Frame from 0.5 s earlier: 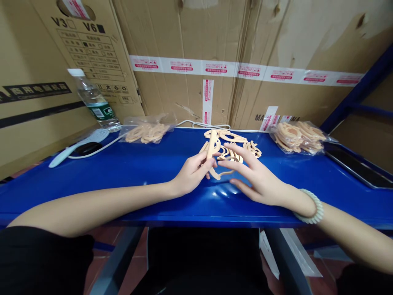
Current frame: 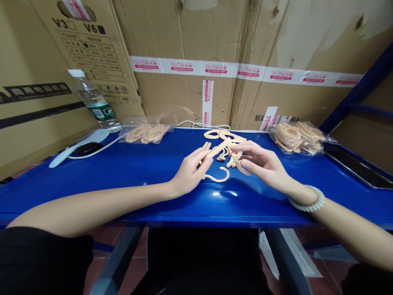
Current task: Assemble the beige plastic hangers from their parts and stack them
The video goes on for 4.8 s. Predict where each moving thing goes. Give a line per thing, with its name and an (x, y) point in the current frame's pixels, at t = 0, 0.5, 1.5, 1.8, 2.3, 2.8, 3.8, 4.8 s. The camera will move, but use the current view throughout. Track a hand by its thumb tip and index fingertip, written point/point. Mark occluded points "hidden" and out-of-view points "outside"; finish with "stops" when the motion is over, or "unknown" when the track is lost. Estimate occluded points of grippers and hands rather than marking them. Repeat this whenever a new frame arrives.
beige folding plastic hanger: (213, 153) (215, 160) (214, 164) (214, 164) (216, 164) (217, 165) stops
curved beige hanger arm: (239, 164) (239, 175) (238, 182) (237, 185) (237, 185) (235, 189) (237, 189) (241, 189)
left hand: (213, 158)/(219, 156) (213, 162)/(217, 158) (210, 165)/(207, 170) (206, 165)/(206, 169) (213, 164)/(208, 167) (216, 166)/(209, 169) (213, 166)/(208, 170) (210, 167)/(207, 173)
right hand: (240, 162)/(230, 150) (230, 165)/(225, 166) (225, 169)/(219, 173) (224, 170)/(220, 174) (225, 171)/(225, 165) (224, 170)/(223, 168) (224, 169)/(220, 177) (224, 170)/(223, 179)

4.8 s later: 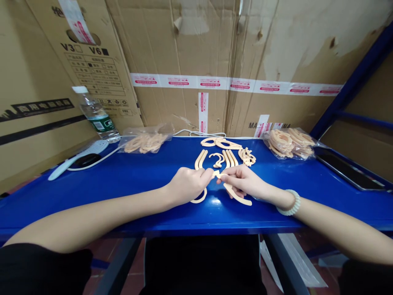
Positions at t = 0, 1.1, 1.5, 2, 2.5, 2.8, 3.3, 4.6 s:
beige folding plastic hanger: (212, 175) (187, 172) (201, 174) (204, 172) (197, 168) (196, 166) (184, 141) (199, 156)
curved beige hanger arm: (235, 195) (225, 158) (225, 158) (225, 158) (225, 158) (225, 158) (226, 161) (228, 162)
left hand: (206, 175)/(204, 180) (201, 156)/(206, 162) (203, 155)/(202, 159) (201, 155)/(196, 142) (217, 187)/(213, 186) (215, 186)/(209, 190) (199, 163)/(200, 162) (204, 171)/(205, 167)
right hand: (219, 177)/(219, 185) (251, 155)/(242, 158) (231, 178)/(221, 170) (223, 187)/(219, 182) (220, 192)/(220, 185) (218, 196)/(218, 190) (227, 163)/(225, 162) (249, 167)/(235, 158)

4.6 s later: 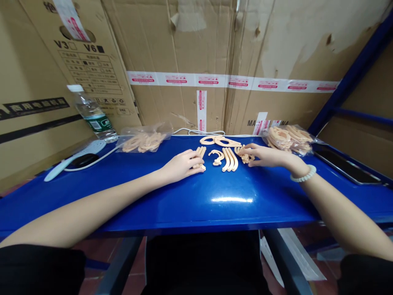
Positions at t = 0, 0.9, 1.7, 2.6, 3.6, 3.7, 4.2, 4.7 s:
beige folding plastic hanger: (211, 139) (211, 139) (211, 139) (211, 139) (212, 138) (211, 137) (216, 143) (217, 165)
curved beige hanger arm: (227, 160) (227, 160) (229, 151) stops
left hand: (204, 169)/(204, 165) (202, 166)/(202, 161) (209, 175)/(205, 156) (195, 155)/(196, 153) (211, 144)/(211, 136) (208, 142)/(210, 135) (211, 151)/(211, 142) (213, 165)/(210, 165)
right hand: (248, 164)/(235, 155) (239, 177)/(226, 158) (233, 179)/(223, 159) (222, 189)/(215, 183) (220, 188)/(216, 184) (221, 188)/(216, 184) (229, 151)/(231, 146) (224, 165)/(225, 167)

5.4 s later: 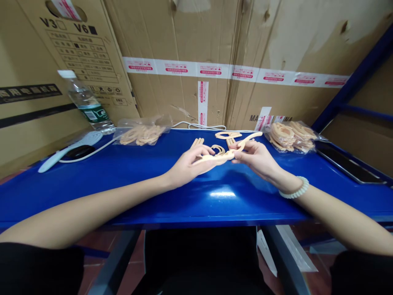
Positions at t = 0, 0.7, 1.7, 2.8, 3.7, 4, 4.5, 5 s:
beige folding plastic hanger: (220, 159) (210, 186) (203, 173) (208, 171) (203, 161) (202, 161) (202, 160) (203, 157)
left hand: (214, 160)/(207, 162) (216, 174)/(215, 181) (213, 158)/(215, 157) (215, 159)/(214, 165) (204, 151)/(209, 157) (203, 151)/(209, 157) (206, 161)/(209, 154) (210, 157)/(212, 150)
right hand: (232, 153)/(233, 149) (227, 177)/(222, 179) (260, 144)/(258, 133) (218, 180)/(217, 182) (240, 148)/(236, 149) (243, 150)/(240, 153) (245, 153)/(237, 157) (236, 157)/(222, 155)

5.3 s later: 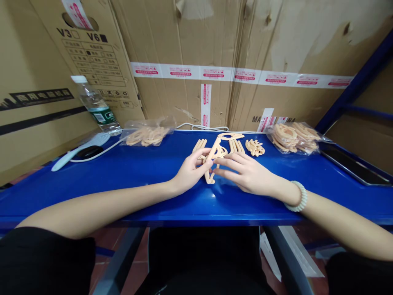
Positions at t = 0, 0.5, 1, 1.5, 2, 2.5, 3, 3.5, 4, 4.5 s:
beige folding plastic hanger: (211, 157) (211, 157) (212, 157) (216, 163) (215, 167) (202, 171) (195, 164) (207, 164) (211, 159) (200, 161)
left hand: (216, 161)/(215, 153) (214, 160)/(212, 153) (214, 160)/(216, 153) (213, 166)/(219, 161) (218, 169)/(209, 175) (212, 159)/(209, 164) (204, 146)/(205, 148) (206, 148)/(206, 149) (211, 155)/(207, 138) (219, 176)/(214, 178)
right hand: (229, 174)/(213, 172) (226, 177)/(214, 176) (230, 166)/(220, 154) (224, 164)/(224, 164) (223, 169)/(231, 181) (241, 148)/(240, 153) (258, 141)/(251, 143) (236, 161)/(227, 153) (224, 176)/(225, 170) (220, 184)/(222, 177)

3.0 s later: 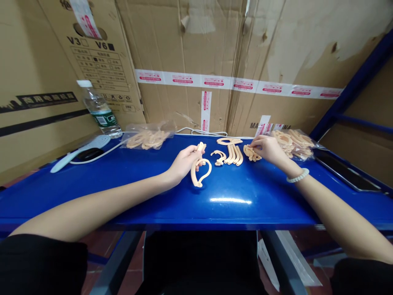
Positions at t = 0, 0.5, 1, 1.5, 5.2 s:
beige folding plastic hanger: (194, 168) (205, 168) (209, 163) (199, 165) (193, 153)
left hand: (203, 150)/(204, 153) (205, 152)/(205, 153) (210, 160)/(206, 143) (217, 180)/(213, 182) unknown
right hand: (255, 147)/(248, 149) (234, 165)/(225, 157) (222, 180)/(223, 175) (218, 188)/(220, 181) (223, 145)/(220, 140)

